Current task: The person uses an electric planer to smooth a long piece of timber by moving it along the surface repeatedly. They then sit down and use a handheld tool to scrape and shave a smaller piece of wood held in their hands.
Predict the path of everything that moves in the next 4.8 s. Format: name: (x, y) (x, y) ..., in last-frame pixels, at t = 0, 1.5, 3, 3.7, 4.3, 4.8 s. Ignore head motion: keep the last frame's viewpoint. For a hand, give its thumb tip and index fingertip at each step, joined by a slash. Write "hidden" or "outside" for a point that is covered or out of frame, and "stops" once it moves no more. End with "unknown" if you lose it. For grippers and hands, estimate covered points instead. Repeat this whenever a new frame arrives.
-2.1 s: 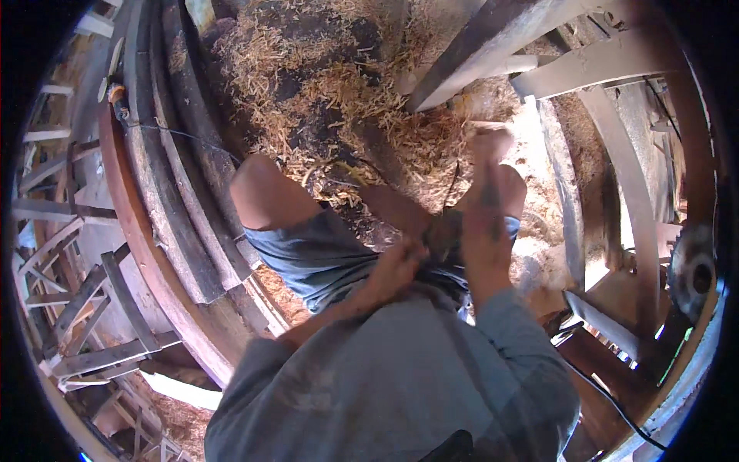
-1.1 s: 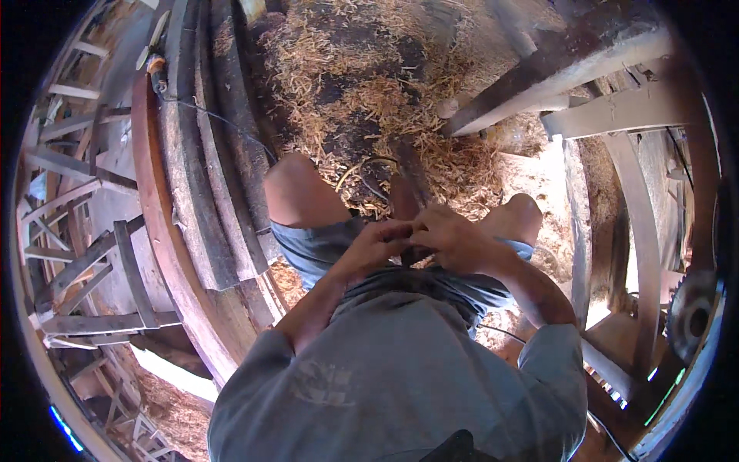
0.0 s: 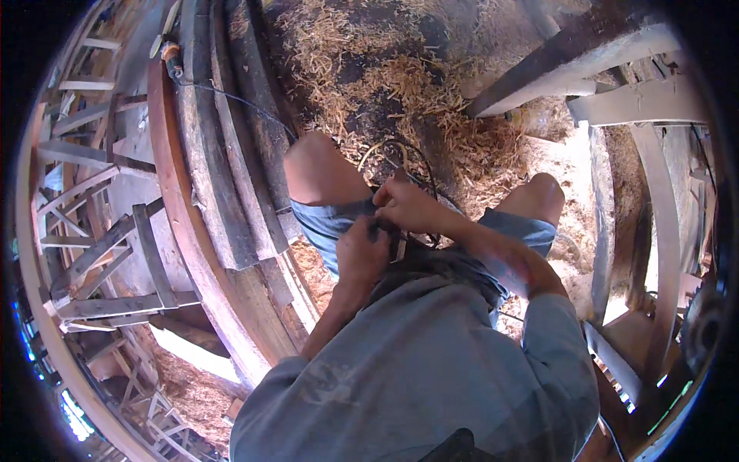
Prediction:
left hand: (385, 226)/(376, 226) (383, 252)/(387, 252) (424, 298)/(423, 268) unknown
right hand: (376, 210)/(379, 200) (418, 228)/(414, 221) unknown

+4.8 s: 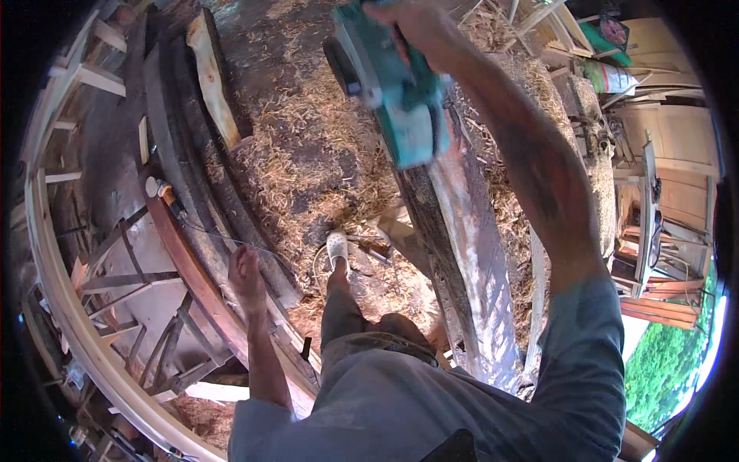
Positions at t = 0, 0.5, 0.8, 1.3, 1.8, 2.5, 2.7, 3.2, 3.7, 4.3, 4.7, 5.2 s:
green electric planer: (395, 81) (425, 181) (507, 372) (499, 428) (502, 411) (497, 288) (458, 220) (405, 118) (511, 377) (510, 416) (522, 382) (489, 221)
left hand: (251, 251)/(250, 244) (340, 221)/(317, 191) (504, 362)/(516, 347) (506, 433)/(508, 430) (510, 405)/(511, 402) (437, 247)/(425, 226) (302, 263)/(297, 253) (313, 296)/(308, 280) (521, 370)/(528, 359) (521, 419)/(521, 416) (536, 364)/(533, 362) (352, 249)/(336, 233)
right hand: (391, 55)/(400, 61) (408, 167)/(411, 149) (493, 394)/(496, 382) (490, 448)/(494, 446) (489, 435)/(493, 432) (487, 318)/(486, 304) (451, 198)/(449, 197) (383, 76)/(389, 72) (498, 397)/(504, 386) (503, 439)/(506, 434) (510, 408)/(512, 399) (492, 202)/(487, 212)

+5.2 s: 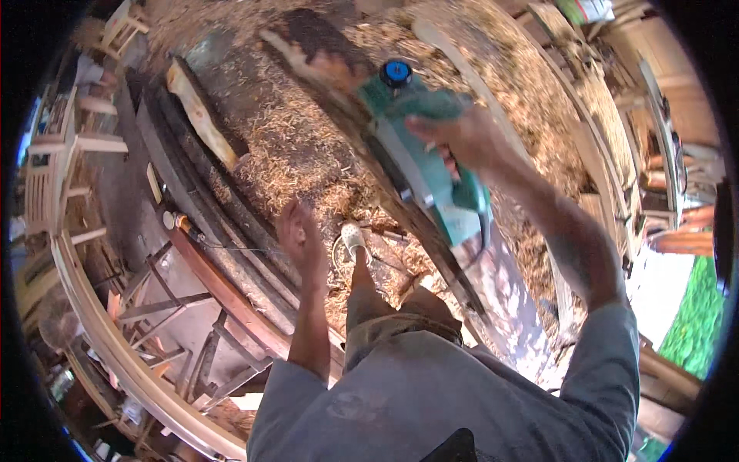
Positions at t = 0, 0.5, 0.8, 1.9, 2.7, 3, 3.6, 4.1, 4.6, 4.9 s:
green electric planer: (425, 144) (300, 30) (350, 78) (495, 225) (345, 43) (464, 169) (537, 391) (537, 381) (524, 325) (490, 246)
left hand: (314, 213)/(301, 202) (281, 284)/(277, 280) (286, 249)/(280, 240) (505, 195)/(514, 178) outside (438, 131)/(446, 122) (540, 398)/(546, 396) (534, 388)/(541, 386) (519, 330)/(530, 329) (485, 247)/(499, 241)
right hand: (414, 121)/(424, 137) (270, 25)/(291, 30) (332, 53)/(353, 61) (502, 263)/(506, 255) (308, 13)/(311, 19) (444, 194)/(461, 195) (528, 417)/(533, 414) (526, 412)/(531, 411) (512, 369)/(521, 371) (483, 300)/(500, 306)

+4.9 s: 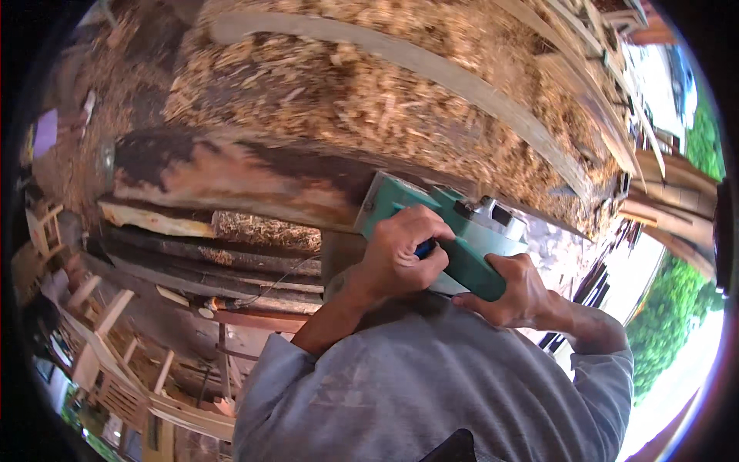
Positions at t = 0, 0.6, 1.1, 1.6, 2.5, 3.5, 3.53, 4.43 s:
green electric planer: (445, 237) (157, 197) (188, 210) (466, 245) (118, 194) (583, 279) (584, 277) (510, 257)
left hand: (438, 245)/(448, 237) (109, 170)/(104, 155) (134, 179)/(127, 166) (479, 254)/(486, 239) (79, 177)/(76, 169) (583, 289)/(588, 285) (587, 289)/(592, 285) (504, 273)/(513, 268)
right hand: (460, 302)/(488, 284) (126, 224)/(131, 208) (161, 255)/(170, 220) (488, 291)/(494, 264) (71, 235)/(76, 227) (585, 307)/(590, 299) (590, 306)/(594, 299) (522, 310)/(535, 294)

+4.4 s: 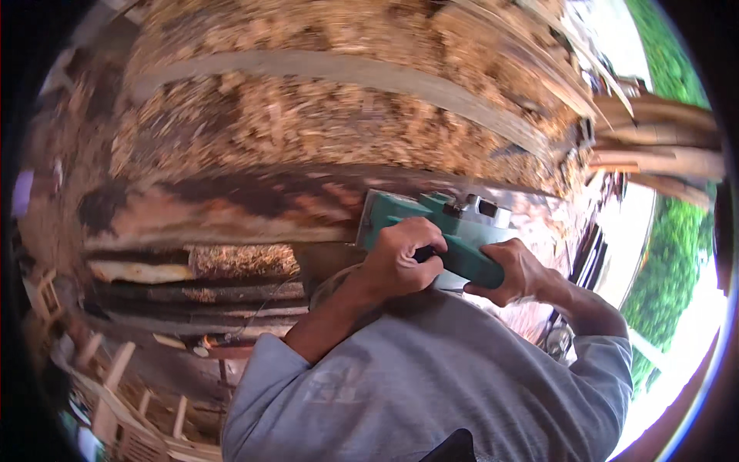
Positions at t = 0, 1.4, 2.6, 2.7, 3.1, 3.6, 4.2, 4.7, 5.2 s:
green electric planer: (439, 237) (180, 242) (535, 218) (516, 214) (239, 205) (94, 193) (349, 226) (224, 255) (108, 251)
left hand: (434, 255)/(440, 247) (142, 260)/(126, 241) (532, 229)/(536, 221) (502, 222)/(509, 212) (217, 180)/(195, 155) (146, 327)/(142, 326) (350, 237)/(328, 222) (202, 228)/(192, 217) (67, 215)/(68, 205)
right hand: (471, 293)/(485, 272) (168, 279)/(183, 274) (551, 259)/(559, 245) (531, 261)/(539, 244) (258, 260)/(278, 221) (68, 192)/(68, 192) (415, 270)/(422, 244) (259, 293)/(277, 266) (86, 275)/(93, 259)

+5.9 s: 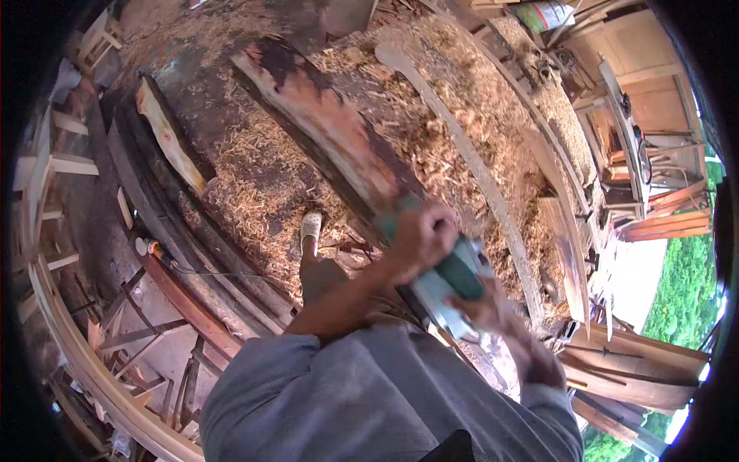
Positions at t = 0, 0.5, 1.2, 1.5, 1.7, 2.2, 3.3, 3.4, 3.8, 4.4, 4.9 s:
green electric planer: (439, 268) (487, 334) (321, 132) (328, 142) (437, 271) (521, 384) (459, 269) (433, 238) (303, 109) (257, 100) (514, 326)
left hand: (449, 224)/(452, 220) (502, 325)/(507, 323) (274, 73)/(281, 67) (288, 73)/(292, 67) (396, 213)/(403, 204) (530, 387)/(531, 385) (445, 257)/(454, 255) (415, 223)/(424, 220) (286, 81)/(292, 74) (220, 68)/(223, 62) (503, 314)/(512, 313)
right hand: (443, 301)/(451, 283) (489, 374)/(497, 365) (279, 112)/(291, 119) (289, 134)/(301, 122) (428, 293)/(431, 288) (516, 412)/(523, 407) (450, 319)/(461, 315) (423, 289)/(437, 287) (277, 133)/(299, 133) (219, 72)/(225, 76) (506, 354)/(512, 347)

